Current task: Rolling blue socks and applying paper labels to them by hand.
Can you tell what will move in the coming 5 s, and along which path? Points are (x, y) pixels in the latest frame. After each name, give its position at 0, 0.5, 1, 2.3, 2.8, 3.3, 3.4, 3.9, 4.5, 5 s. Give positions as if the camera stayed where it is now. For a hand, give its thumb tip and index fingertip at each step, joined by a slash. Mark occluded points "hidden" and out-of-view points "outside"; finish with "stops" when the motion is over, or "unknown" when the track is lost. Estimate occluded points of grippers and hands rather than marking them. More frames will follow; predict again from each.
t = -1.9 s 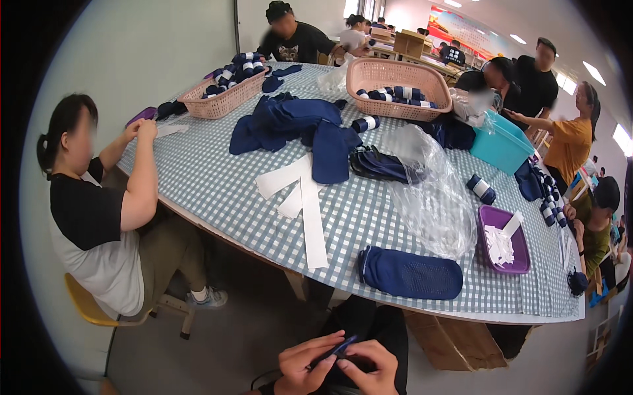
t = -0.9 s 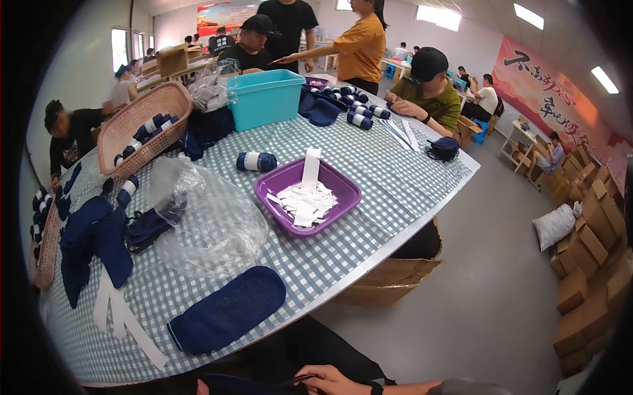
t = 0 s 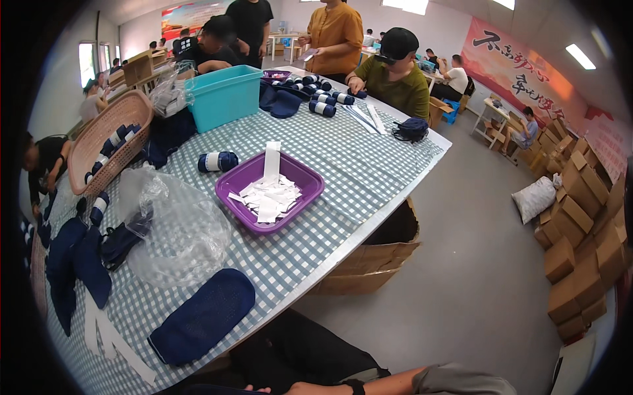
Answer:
navy eye mask with black straps: (213, 390) outside outside (311, 370) (328, 350) (327, 347) (319, 347) (308, 330) (306, 333) (302, 338)
left hand: outside/(253, 386) outside/(248, 391) outside outside/(170, 393) (165, 359)/(162, 346) (162, 369)/(162, 348) (163, 374)/(162, 349) (172, 362)/(172, 344) (180, 367)/(180, 351) (184, 364)/(184, 350)
right hand: outside outside outside (311, 360)/(310, 366) (328, 336)/(323, 346) (325, 332)/(318, 339) (321, 334)/(315, 341) (317, 337)/(311, 343) (314, 341)/(310, 345) (310, 345)/(306, 350)

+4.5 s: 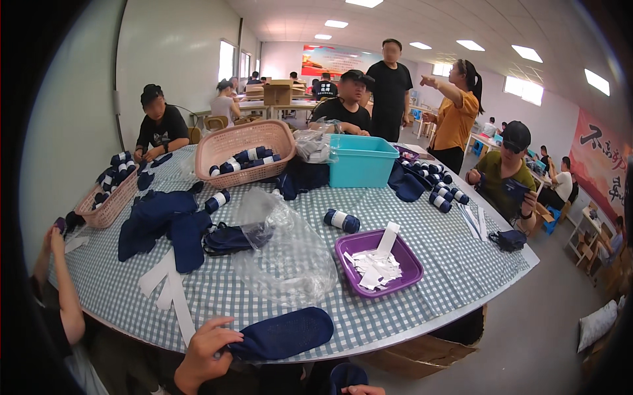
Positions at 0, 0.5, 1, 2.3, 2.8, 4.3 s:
navy eye mask with black straps: (346, 381) (340, 383) (345, 379) (375, 355) (376, 358) (379, 361)
left hand: (227, 351)/(238, 341) (231, 351)/(243, 343) (232, 354)/(244, 345) (244, 372)/(252, 357) (245, 366)/(255, 353) unknown
right hand: (349, 390)/(342, 392) (344, 392)/(336, 394) (353, 388)/(343, 392) (389, 342)/(375, 354) stops

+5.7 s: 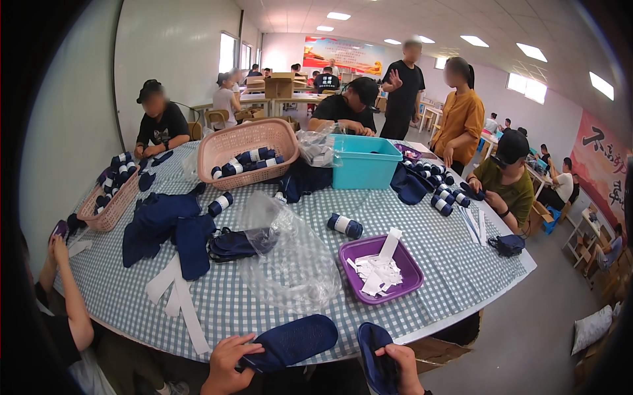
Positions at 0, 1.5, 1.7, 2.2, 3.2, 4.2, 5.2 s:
navy eye mask with black straps: (377, 360) (380, 355) (380, 357) (383, 360) (362, 316) (363, 341) (367, 335)
left hand: (253, 363)/(258, 354) (251, 363)/(255, 356) (255, 363)/(254, 358) (256, 361)/(257, 355) (264, 353)/(264, 348) (256, 360)/(255, 354) (256, 359)/(254, 354)
right hand: (389, 346)/(375, 354) (391, 341)/(379, 350) (391, 343)/(379, 352) (393, 348)/(381, 355) (381, 328)/(377, 315) (373, 329)/(362, 336) (377, 324)/(365, 329)

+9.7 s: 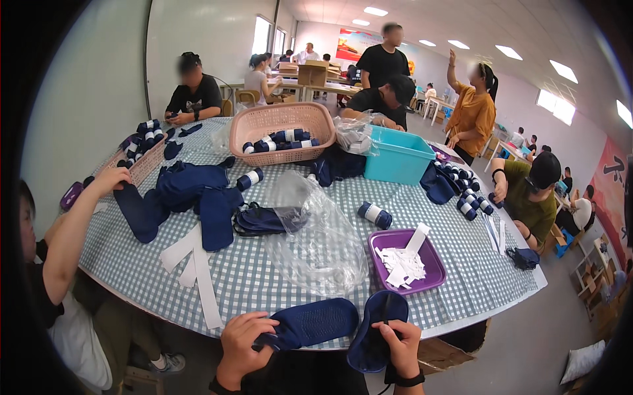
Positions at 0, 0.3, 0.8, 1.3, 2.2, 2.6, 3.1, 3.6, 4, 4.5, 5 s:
navy eye mask with black straps: (377, 331) (377, 331) (376, 330) (379, 332) (398, 316) (324, 289) (265, 258) stops
left hand: (268, 340)/(268, 333) (270, 339)/(269, 333) (271, 338)/(271, 332) (272, 338)/(272, 332) (282, 335)/(285, 322) (273, 334)/(275, 326) (270, 337)/(273, 330) (269, 336)/(273, 329) (269, 341)/(270, 336) (270, 351)/(274, 348) (296, 354)/(303, 348)
right hand: (382, 325)/(377, 326) (382, 325)/(377, 324) (381, 325)/(379, 332) (384, 326)/(379, 327) (393, 306)/(394, 299) (337, 268)/(323, 269) (272, 247)/(280, 256) (354, 304)/(368, 292) (351, 305)/(362, 302) (352, 308)/(360, 303) (347, 314)/(348, 302)

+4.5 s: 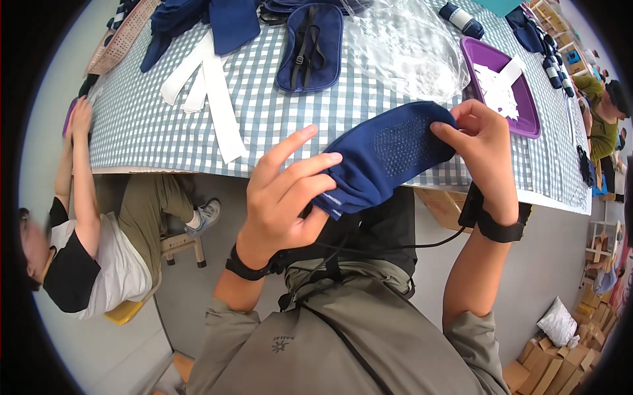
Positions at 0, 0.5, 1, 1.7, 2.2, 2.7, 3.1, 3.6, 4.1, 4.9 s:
pair of navy grip socks: (388, 155) (401, 147) (402, 134) (416, 132) (414, 130) (428, 127) (416, 134) (411, 131) stops
left hand: (317, 188)/(324, 183) (354, 192)/(368, 182) (374, 192)/(387, 165) (393, 170)/(395, 153) (396, 166)/(392, 153) (399, 158)/(396, 148) (387, 164)/(401, 150) (377, 180)/(394, 169) (368, 186)/(390, 176) (387, 172)/(393, 146)
right hand: (440, 129)/(449, 125) (444, 136)/(445, 117) (396, 204)/(403, 175) (416, 177)/(421, 168) (419, 175)/(422, 164) (423, 164)/(425, 151) (417, 171)/(418, 162) (411, 174)/(410, 164) (405, 194)/(408, 179) (411, 173)/(416, 171)

